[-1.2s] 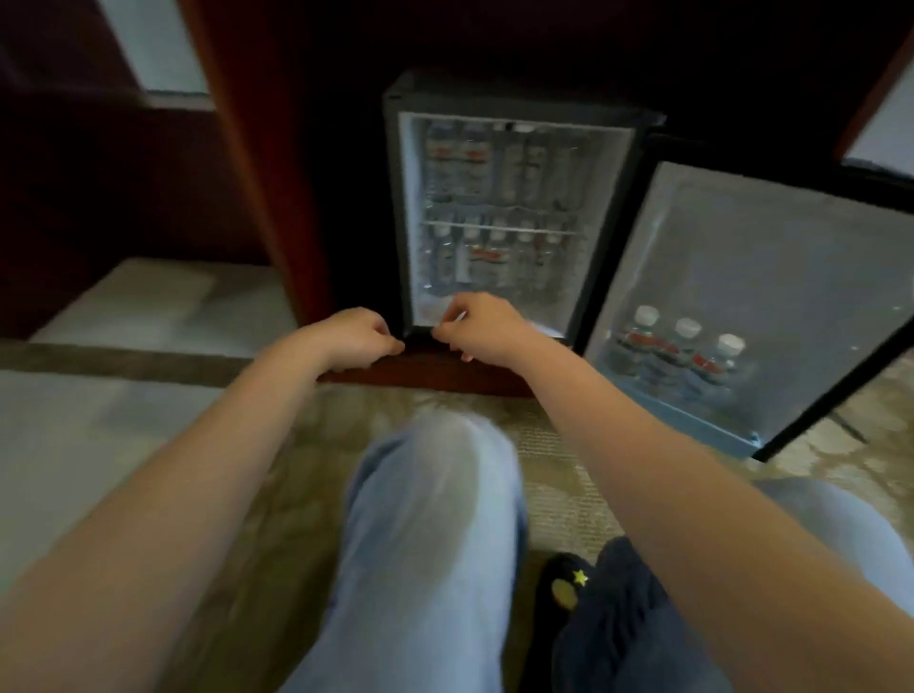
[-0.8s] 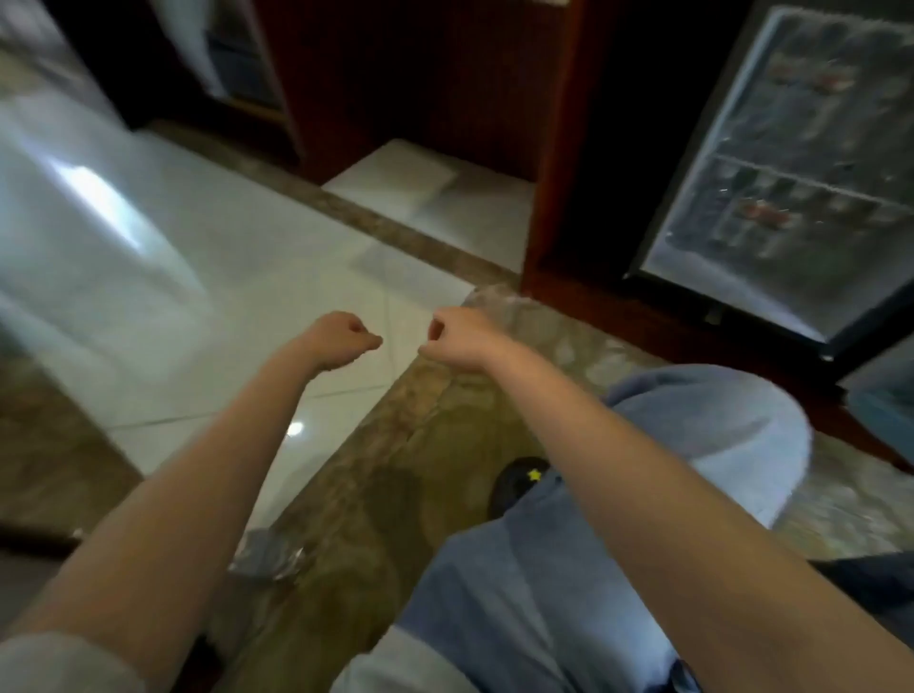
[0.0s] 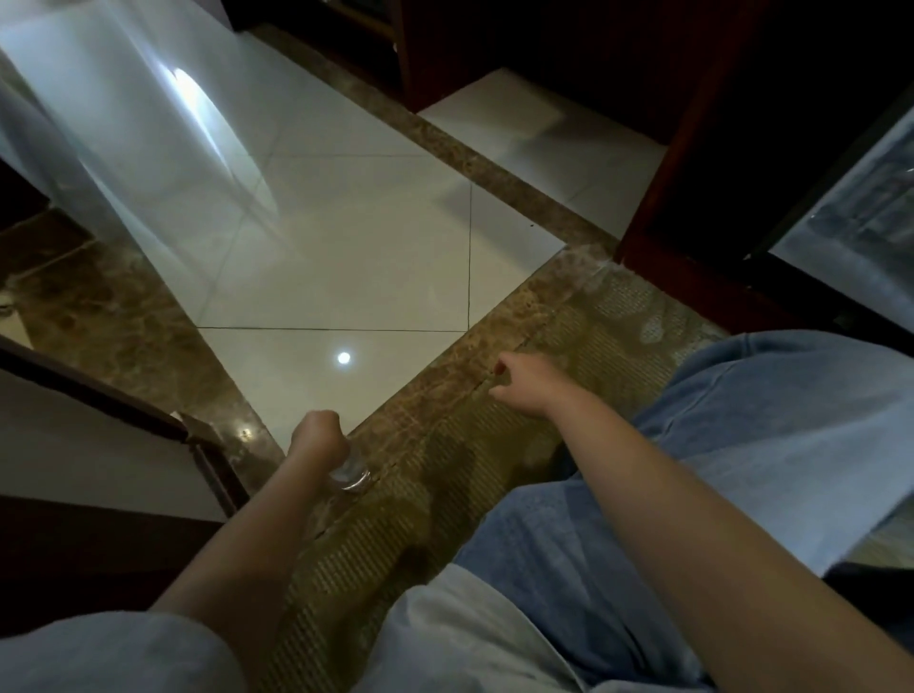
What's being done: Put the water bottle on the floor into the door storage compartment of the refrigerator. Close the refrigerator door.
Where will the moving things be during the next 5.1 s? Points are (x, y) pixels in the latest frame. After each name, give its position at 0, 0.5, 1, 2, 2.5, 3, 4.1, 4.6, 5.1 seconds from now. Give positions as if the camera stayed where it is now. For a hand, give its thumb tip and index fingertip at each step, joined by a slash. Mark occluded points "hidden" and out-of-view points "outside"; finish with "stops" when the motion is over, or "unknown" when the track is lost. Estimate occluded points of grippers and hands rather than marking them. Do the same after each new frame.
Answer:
clear water bottle with white cap: (344, 469) (549, 290) outside outside outside outside outside stops
left hand: (335, 441)/(332, 437) (549, 262)/(535, 235) outside outside outside outside outside outside outside
right hand: (489, 385)/(492, 369) (541, 311)/(555, 260) outside outside outside outside unknown

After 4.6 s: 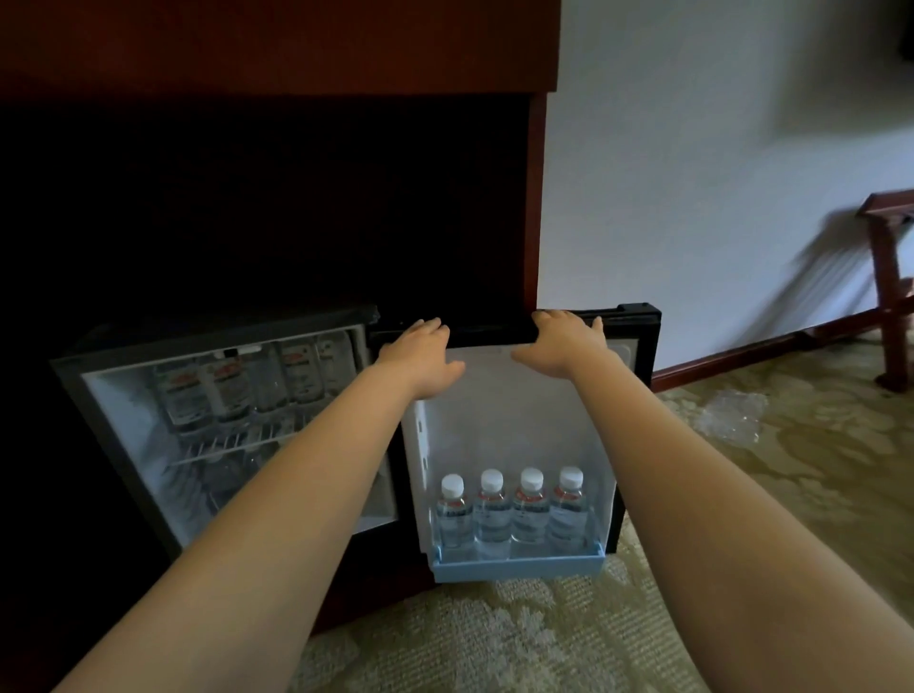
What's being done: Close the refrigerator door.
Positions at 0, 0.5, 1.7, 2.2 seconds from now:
mini refrigerator door: (517, 440) (517, 476) (310, 566) (284, 511)
left hand: (462, 359)/(443, 318) (435, 405)/(413, 357) (54, 537)/(87, 536) (21, 495)/(19, 462)
right hand: (514, 348)/(533, 312) (499, 390)/(523, 358) (135, 461)/(188, 421) (89, 454)/(124, 384)

